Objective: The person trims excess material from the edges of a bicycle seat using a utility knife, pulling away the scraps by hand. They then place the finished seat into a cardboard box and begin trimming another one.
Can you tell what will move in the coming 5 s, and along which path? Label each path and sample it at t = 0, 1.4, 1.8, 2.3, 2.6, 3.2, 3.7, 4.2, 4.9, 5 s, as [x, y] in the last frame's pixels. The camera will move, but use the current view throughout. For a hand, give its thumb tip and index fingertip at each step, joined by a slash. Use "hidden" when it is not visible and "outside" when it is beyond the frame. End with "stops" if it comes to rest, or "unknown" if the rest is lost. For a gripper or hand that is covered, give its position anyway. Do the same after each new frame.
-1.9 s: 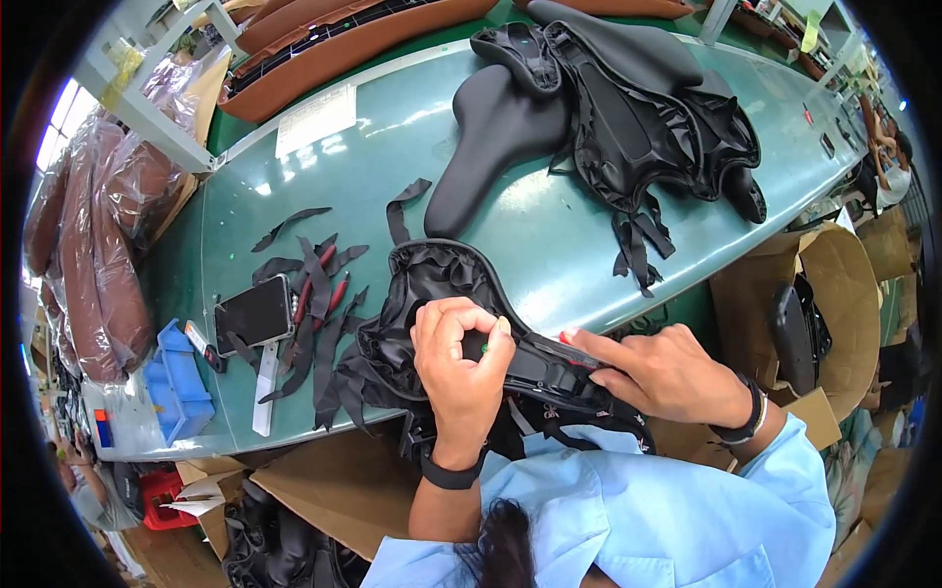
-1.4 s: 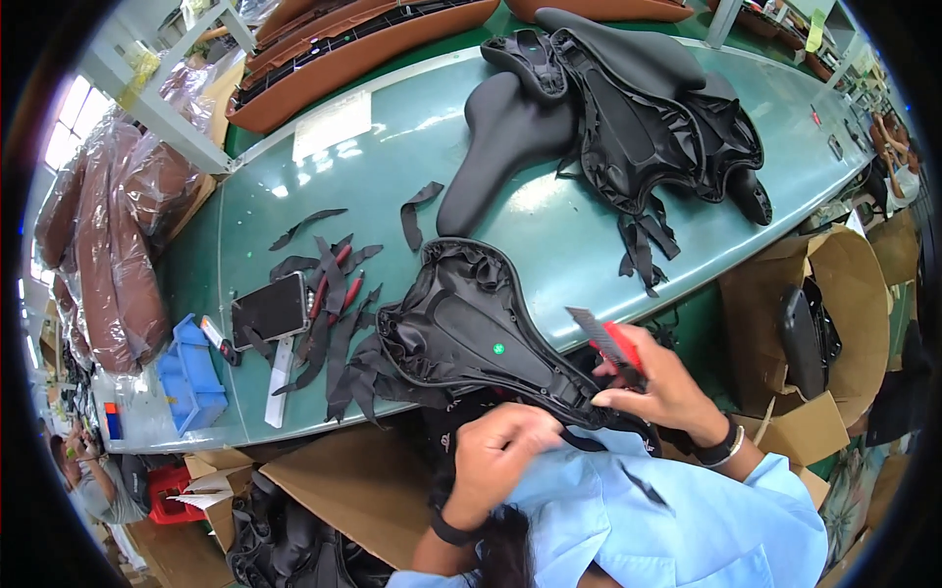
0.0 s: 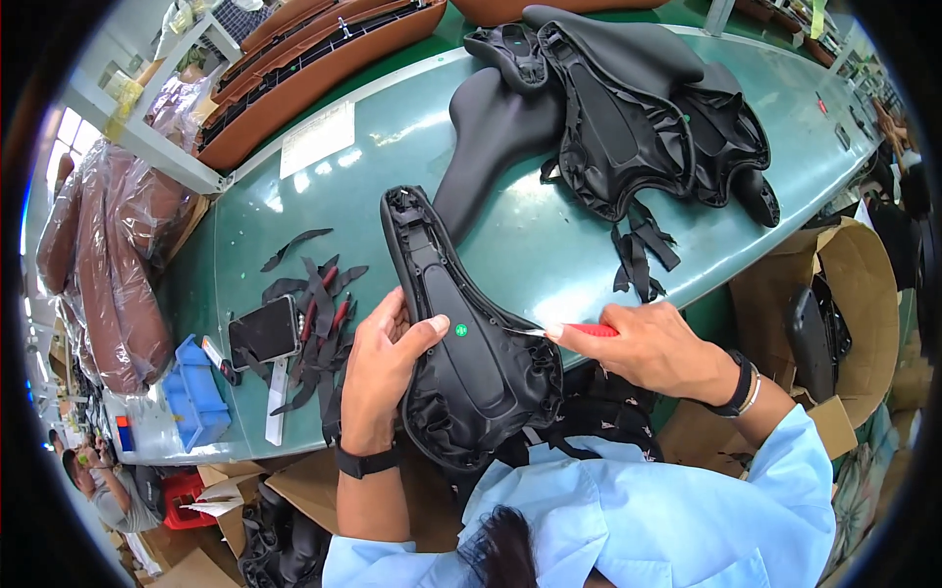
red utility knife: [580, 334] [583, 310] [617, 349] [589, 348] [584, 354] [582, 329] [577, 362] [554, 395] [612, 419] [579, 375]
black bicycle seat with green sticker: [464, 341] [478, 384] [491, 379] [482, 399] [494, 384] [493, 377] [447, 407] [468, 429] [487, 434] [488, 433]
black trim scrap: hidden hidden hidden [520, 322] [443, 295] [344, 226] stops
left hand: [442, 323]/[437, 294] [519, 337]/[506, 352] [443, 315]/[445, 350] [547, 324]/[528, 328] [482, 275]/[491, 298] [477, 319]/[430, 291] [436, 402]/[411, 366] [453, 422]/[416, 387] [480, 441]/[431, 408] [480, 440]/[422, 407]
right hand: [602, 352]/[553, 327] [607, 334]/[577, 287] [631, 374]/[598, 339] [616, 378]/[597, 327] [599, 394]/[595, 336] [599, 361]/[588, 311] [596, 388]/[585, 339] [570, 440]/[566, 380] [593, 463]/[604, 396] [565, 426]/[586, 350]

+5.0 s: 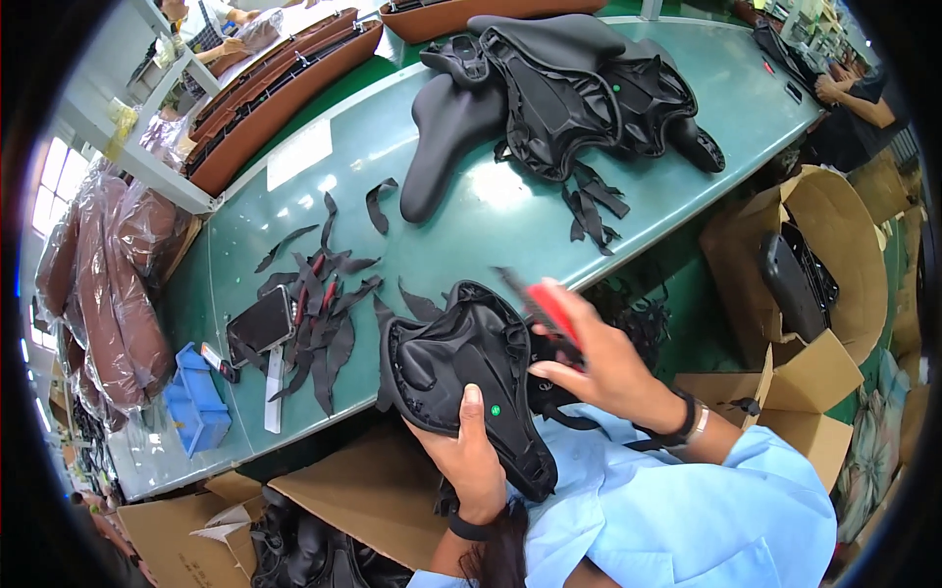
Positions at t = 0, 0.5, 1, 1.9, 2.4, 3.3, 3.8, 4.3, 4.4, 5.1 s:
red utility knife: [548, 312] [622, 163] [547, 294] [490, 272] [561, 297] [541, 330] [535, 328] [520, 319] [497, 304] [503, 302]
black bicycle seat with green sticker: [474, 385] [426, 353] [409, 336] [417, 319] [415, 324] [418, 328] [418, 321] [415, 315] [415, 311] [405, 316]
long black trim strip: [542, 350] [574, 267] [491, 365] [361, 348] [343, 347] stops
left hand: [467, 391]/[410, 368] [423, 353]/[398, 286] [474, 329]/[474, 319] [351, 306]/[406, 324] [491, 335]/[480, 311] [487, 324]/[473, 325] [472, 321]/[458, 327] [451, 323]/[437, 327] [454, 325]/[440, 327] [375, 323]/[381, 328]
right hand: [545, 366]/[549, 286] [619, 199]/[626, 157] [561, 326]/[535, 277] [515, 259]/[488, 251] [567, 326]/[558, 272] [563, 365]/[546, 304] [562, 366]/[541, 306] [560, 339]/[517, 295] [538, 327]/[499, 282] [538, 314]/[496, 276]

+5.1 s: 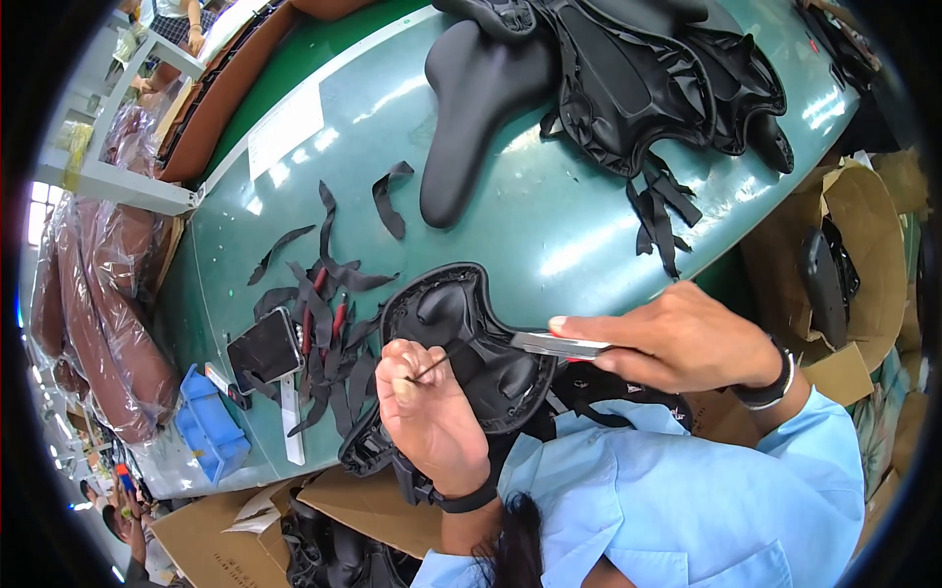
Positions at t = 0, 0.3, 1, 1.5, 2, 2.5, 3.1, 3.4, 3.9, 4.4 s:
red utility knife: [565, 347] [514, 304] [564, 360] [692, 301] [718, 312] [701, 309] [631, 315] [610, 358] [630, 312] [633, 375]
black bicycle seat with green sticker: [445, 367] [450, 363] [437, 364] [582, 284] hidden hidden hidden hidden hidden hidden
black bicycle seat with green sticker: [497, 16] [497, 16] [497, 16] [497, 16] outside [456, 0] [466, 329] [465, 343] [469, 343] [484, 334]
left hand: [408, 386]/[413, 379] [409, 364]/[418, 347] [364, 390]/[385, 384] [520, 403]/[481, 358] [506, 27]/[462, 23] [456, 34]/[442, 25] [612, 409]/[611, 381] [482, 416]/[487, 402] [568, 410]/[573, 404] [515, 370]/[512, 368]
right hand: [605, 360]/[558, 314] [555, 339]/[523, 276] [603, 379]/[578, 311] [688, 309]/[683, 282] [702, 332]/[717, 296] [679, 328]/[694, 297] [621, 360]/[617, 308] [599, 403]/[590, 347] [626, 345]/[623, 303] [658, 381]/[611, 365]

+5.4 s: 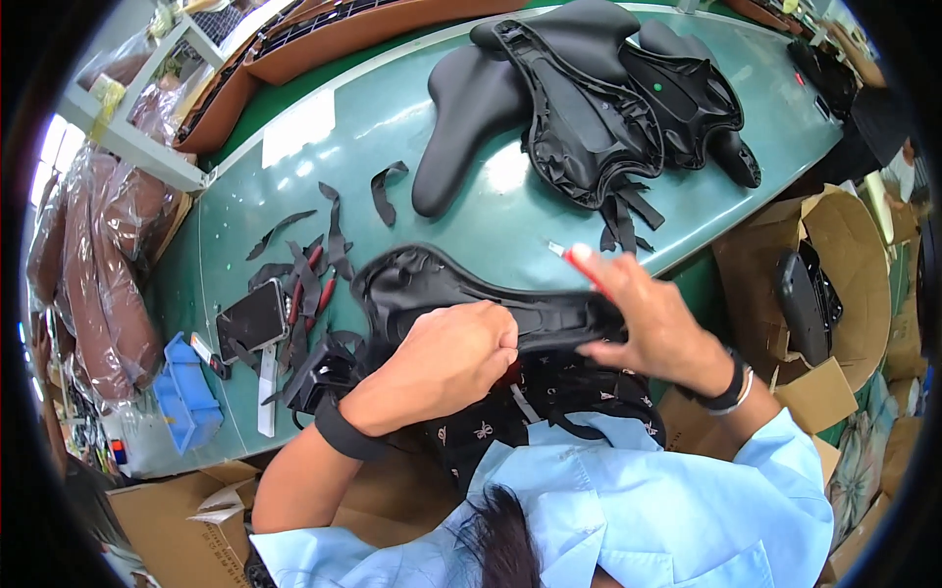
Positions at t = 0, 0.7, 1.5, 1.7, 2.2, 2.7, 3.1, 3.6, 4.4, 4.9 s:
red utility knife: [586, 270] [570, 317] [539, 334] [555, 316] [549, 302] [561, 342] [514, 297] [502, 262] [560, 351] [585, 286]
black bicycle seat with green sticker: [464, 309] [458, 299] [477, 332] [462, 347] [433, 338] [433, 351] [434, 378] [433, 354] [445, 346] [435, 374]
black trim scrap: hidden hidden hidden hidden hidden hidden hidden [485, 311] [422, 272] [471, 238]
left hand: [506, 350]/[498, 340] [511, 274]/[497, 276] [399, 259]/[402, 251] [386, 342]/[381, 333] [421, 306]/[410, 282] [412, 315]/[408, 297] [412, 343]/[392, 318] [494, 325]/[463, 289] [362, 258]/[379, 271] [400, 332]/[383, 309]
right hand: [588, 350]/[578, 246] [586, 319]/[574, 274] [522, 385]/[543, 318] [526, 361]/[541, 283] [576, 318]/[520, 293] [602, 374]/[558, 326] [535, 345]/[527, 262] [518, 304]/[498, 226] [568, 400]/[571, 325] [585, 330]/[581, 262]

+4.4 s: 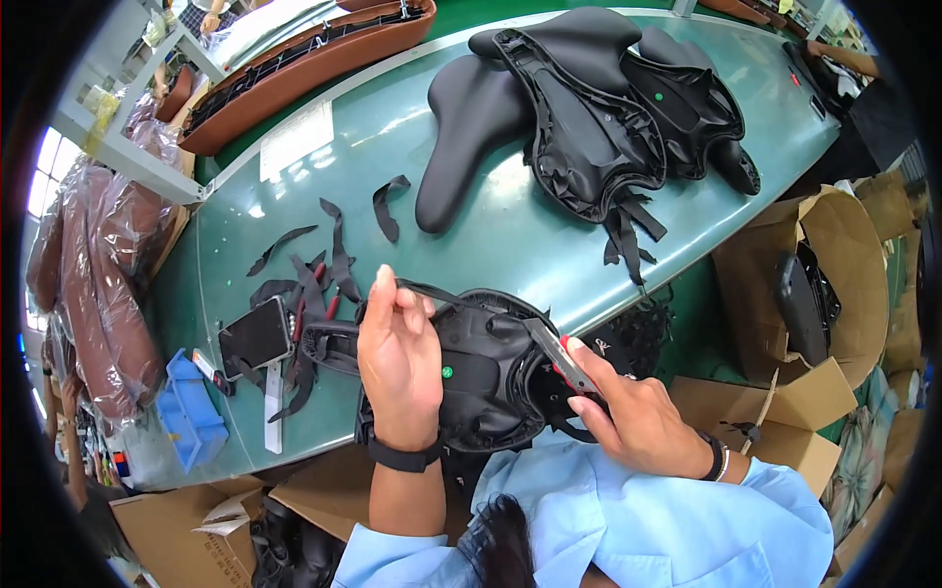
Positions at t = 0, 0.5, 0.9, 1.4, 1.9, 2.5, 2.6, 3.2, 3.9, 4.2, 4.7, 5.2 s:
red utility knife: [567, 365] [591, 302] [535, 345] [538, 381] [535, 348] [461, 257] [467, 233] [513, 321] [667, 368] [691, 337] [710, 304] [608, 321]
black bicycle seat with green sticker: [459, 370] [446, 391] [428, 400] [447, 416] [454, 427] [457, 373] [457, 373] [450, 369] [711, 313] [833, 495] hidden hidden
black bicycle seat: [586, 135] [586, 135] [586, 135] [586, 135] [586, 135] [586, 135] [586, 135] [586, 135] [586, 135] [586, 135] [554, 187] [471, 317]
black trim scrap: [430, 291] [476, 254] [476, 254] [476, 254] [476, 254] [476, 254] [476, 254] [476, 254] [476, 254] [476, 254] hidden hidden
left hand: [370, 279]/[387, 292] [408, 349]/[389, 325] [392, 387]/[372, 363] [417, 414]/[388, 385] [421, 431]/[385, 406] [486, 389]/[531, 399] [506, 380]/[517, 388] [367, 284]/[385, 303] [609, 353]/[576, 284] [692, 270]/[684, 205] [516, 190]/[505, 159] [457, 275]/[431, 275]
right hand: [575, 411]/[577, 339] [591, 344]/[587, 278] [568, 370]/[540, 327] [562, 419]/[544, 361] [542, 385]/[533, 311] [474, 315]/[451, 260] [478, 294]/[454, 245] [548, 351]/[504, 307] [686, 328]/[688, 307] [686, 341]/[687, 318] [691, 318]/[701, 288] [587, 369]/[605, 292]

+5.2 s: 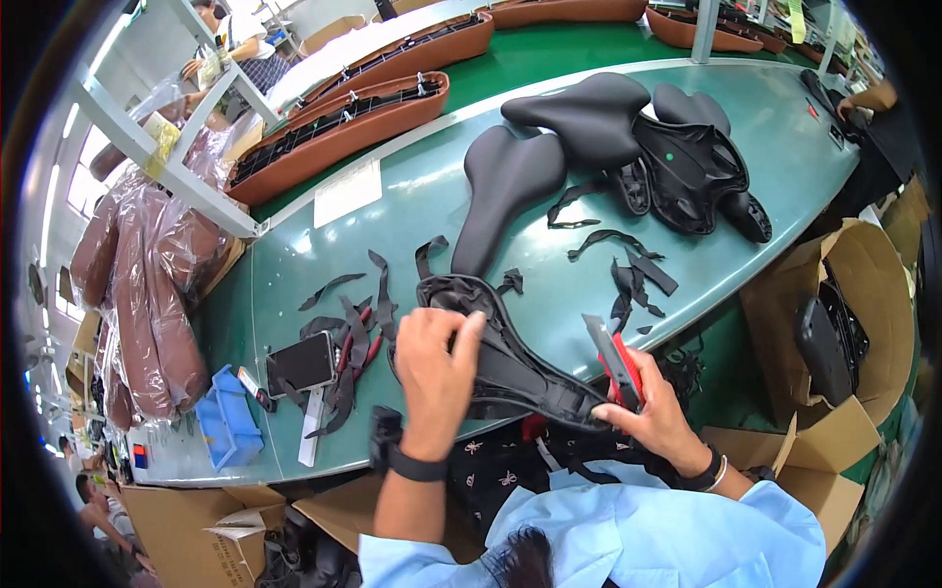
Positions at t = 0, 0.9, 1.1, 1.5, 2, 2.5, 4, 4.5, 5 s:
red utility knife: [618, 367] [573, 379] [596, 409] [567, 390] [582, 415] [606, 400] [600, 431] [579, 360] [550, 360]
black bicycle seat: [493, 360] [481, 362] [480, 359] [480, 363] [478, 361] [485, 362] [550, 370] [481, 407] [484, 399]
left hand: [482, 323]/[461, 322] [500, 352]/[493, 358] [484, 351]/[481, 357] [471, 358]/[466, 365] [462, 385]/[445, 343] [466, 388]/[457, 351] [550, 313]/[547, 316] [469, 388]/[463, 390] [508, 382]/[497, 393]
right hand: [597, 411]/[616, 342] [605, 414]/[571, 364] [621, 449]/[595, 398] [596, 423]/[573, 378] [601, 428]/[557, 406] [645, 413]/[578, 403] [611, 459]/[604, 400] [604, 376]/[555, 355] [608, 374]/[552, 356]

